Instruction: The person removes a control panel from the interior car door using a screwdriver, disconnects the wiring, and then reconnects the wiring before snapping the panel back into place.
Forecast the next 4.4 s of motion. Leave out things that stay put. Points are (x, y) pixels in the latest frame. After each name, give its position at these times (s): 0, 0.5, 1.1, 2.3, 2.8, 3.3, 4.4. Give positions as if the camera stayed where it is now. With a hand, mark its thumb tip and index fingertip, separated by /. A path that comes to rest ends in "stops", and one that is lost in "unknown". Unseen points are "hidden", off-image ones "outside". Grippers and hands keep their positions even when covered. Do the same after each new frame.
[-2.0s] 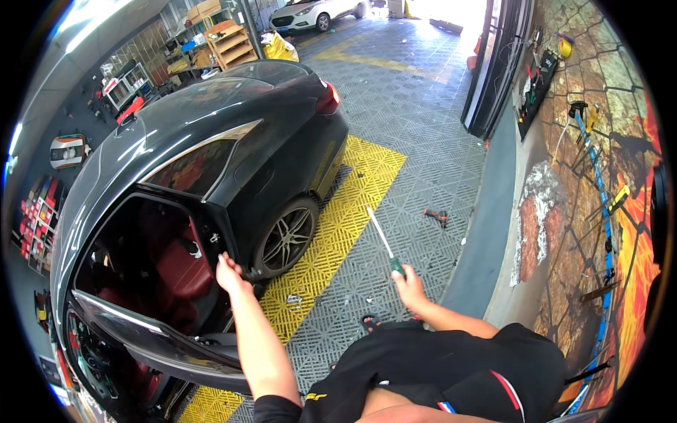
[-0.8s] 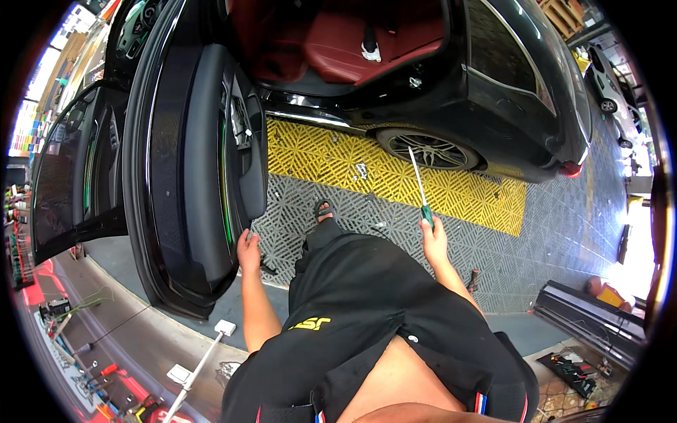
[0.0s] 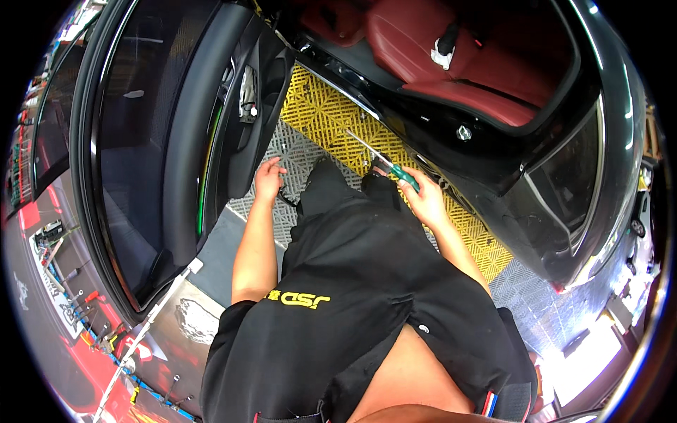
green-handled screwdriver: (396, 169) (406, 127) (418, 50) (420, 16) (410, 13) (369, 121) (295, 140)
small black plastic trim piece: (287, 199) (279, 151) (329, 79) (337, 40) (342, 54) (339, 127) (273, 148)
left hand: (276, 166)/(279, 159) (284, 114)/(283, 114) (330, 56)/(331, 57) (345, 15)/(347, 18) (333, 29)/(333, 34) (316, 102)/(322, 104) (248, 124)/(257, 123)
right hand: (402, 182)/(405, 169) (408, 141)/(414, 132) (416, 58)/(424, 54) (410, 21)/(421, 18) (405, 20)/(415, 17) (378, 133)/(373, 118) (310, 160)/(307, 143)

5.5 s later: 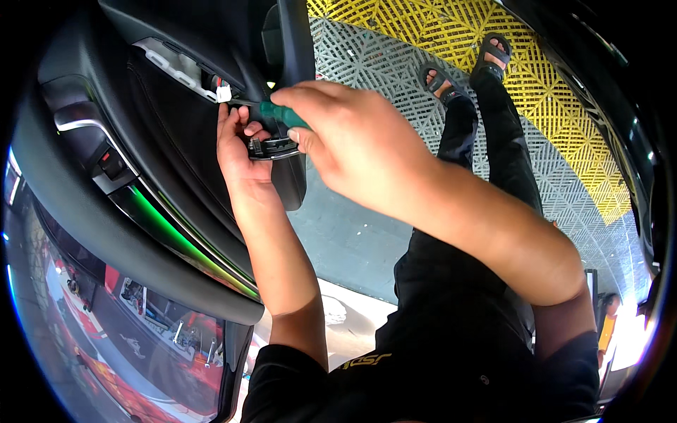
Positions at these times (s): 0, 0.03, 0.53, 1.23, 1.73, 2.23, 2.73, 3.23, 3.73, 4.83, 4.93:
green-handled screwdriver: (267, 108) (266, 107) (259, 106) (276, 110) (280, 111) (279, 112) (278, 113) (288, 104) stops
small black plastic trim piece: (275, 148) (275, 147) (307, 167) (323, 145) (314, 144) (319, 142) (317, 138) (322, 133) stops
left hand: (235, 111)/(228, 97) (234, 112)/(229, 98) (246, 121)/(263, 104) (255, 98)/(276, 84) (256, 100)/(275, 89) (256, 98)/(275, 87) (255, 99)/(276, 87) (260, 95)/(278, 80) (255, 98)/(272, 83) stops
right hand: (307, 135)/(287, 101) (306, 132)/(286, 100) (269, 117)/(284, 118) (306, 134)/(292, 105) (301, 109)/(306, 119) (286, 137)/(291, 100) (290, 136)/(276, 99) (292, 115)/(312, 110) (301, 121)/(319, 101) (317, 89)/(315, 128) (315, 90)/(325, 128)

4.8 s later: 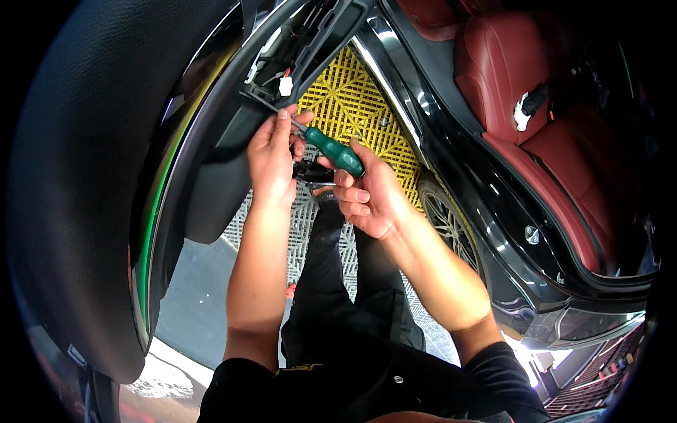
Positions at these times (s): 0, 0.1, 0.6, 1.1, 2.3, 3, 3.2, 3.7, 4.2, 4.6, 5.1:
green-handled screwdriver: (312, 135) (312, 139) (308, 138) (310, 133) (312, 131) (354, 182) (463, 153) (506, 90) (513, 107) (511, 123) (513, 92)
small black plastic trim piece: (314, 172) (316, 173) (307, 170) (310, 173) (311, 172) (293, 202) (309, 205) (455, 35) (511, 84) stops
black window switch panel: hidden hidden hidden hidden hidden hidden hidden outside outside outside (425, 20)
left hand: (282, 110)/(297, 109) (284, 108)/(298, 107) (281, 109)/(297, 108) (279, 110)/(297, 112) (286, 109)/(299, 109) (266, 134)/(285, 142) (300, 139)/(307, 144) (480, 40)/(484, 36) outside outside (423, 4)/(417, 16)
right hand: (356, 144)/(326, 168) (356, 143)/(330, 173) (340, 142)/(327, 162) (349, 139)/(321, 163) (323, 153)/(345, 141) (376, 188)/(374, 210) (459, 170)/(450, 175) (498, 94)/(503, 100) (507, 107)/(508, 112) (501, 124)/(506, 129) (512, 98)/(511, 104)

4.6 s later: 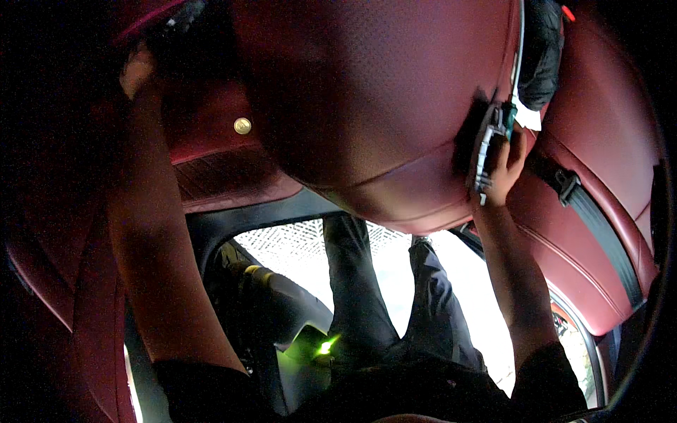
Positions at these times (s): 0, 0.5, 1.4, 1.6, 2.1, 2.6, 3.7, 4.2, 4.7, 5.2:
green-handled screwdriver: (510, 106) (484, 80) (519, 133) stops
black window switch panel: (178, 26) (276, 221) (383, 359) (373, 373) (367, 364) (371, 370) (363, 377) (357, 385) (354, 380) (323, 380)
white wiring connector: (340, 381) (340, 381) (340, 381) (341, 378) (353, 380) (356, 373) (352, 373) hidden hidden hidden
left hand: (170, 56)/(146, 43) (240, 216)/(254, 185) (383, 377)/(372, 352) (370, 384)/(357, 368) (367, 372)/(353, 359) (367, 368)/(358, 371) (363, 367)/(351, 377) (357, 376)/(349, 381) (359, 370)/(344, 394) (341, 370)/(325, 388)
right hand: (497, 137)/(507, 123) (494, 114)/(496, 99) (380, 374)/(364, 377) (345, 372)/(334, 373) (354, 375)/(342, 378) (355, 372)/(351, 367) (348, 372)/(347, 364) (346, 370)/(344, 367) (343, 375)/(334, 377) (370, 363)/(361, 365)

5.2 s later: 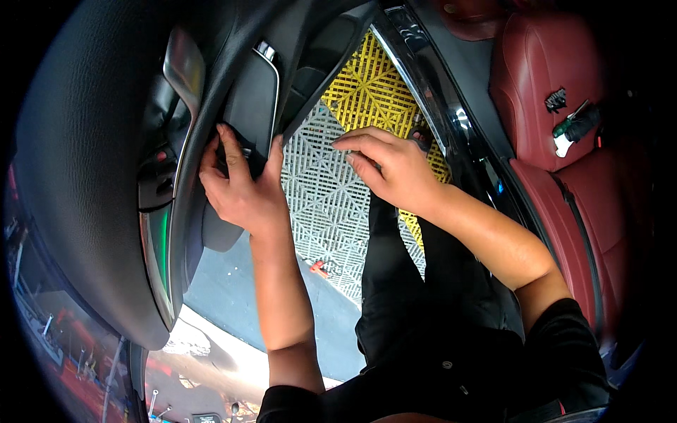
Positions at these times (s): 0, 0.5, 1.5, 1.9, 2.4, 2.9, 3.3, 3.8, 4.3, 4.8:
left hand: (274, 142)/(224, 126) (275, 128)/(242, 116) (280, 152)/(236, 148) (281, 160)/(240, 145) (291, 158)/(246, 141) (288, 160)/(255, 138) (291, 161)/(247, 137) (281, 162)/(247, 143) (271, 163)/(231, 148) (271, 161)/(225, 151)
right hand: (355, 157)/(341, 144) (338, 130)/(328, 113) (249, 118)/(323, 53) (251, 148)/(288, 85) (261, 140)/(281, 107) (260, 136)/(279, 112) (249, 65)/(299, 15) (254, 96)/(310, 31) (249, 153)/(287, 86) (530, 111)/(540, 110)

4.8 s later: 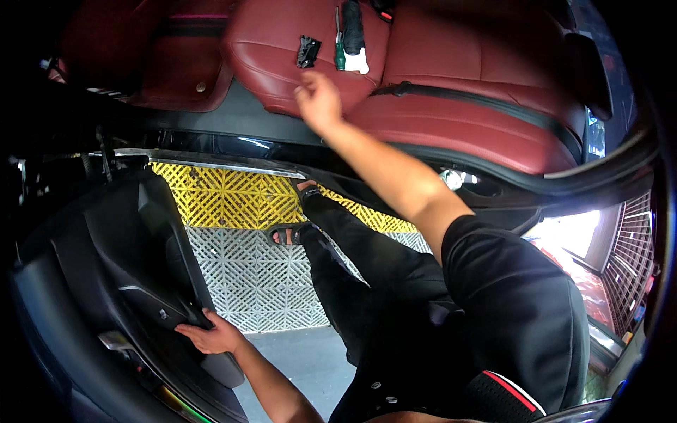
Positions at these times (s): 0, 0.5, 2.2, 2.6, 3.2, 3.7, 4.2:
green-handled screwdriver: (340, 42) (337, 56) (441, 312) (476, 306) (459, 301) (459, 312) (460, 322)
black rear car door: (111, 328) (111, 328) (111, 328) (125, 367) (247, 206) (310, 76) (310, 76)
left hand: (201, 310)/(176, 328) (209, 312)/(179, 334) outside outside (445, 412)/(448, 415) (307, 364)/(297, 359) (362, 307)/(350, 297)
right hand: (293, 93)/(300, 80) (330, 60)/(343, 59) (447, 323)/(440, 302) (471, 316)/(471, 299) (460, 313)/(459, 298) (448, 329)/(448, 318) (454, 325)/(451, 316)

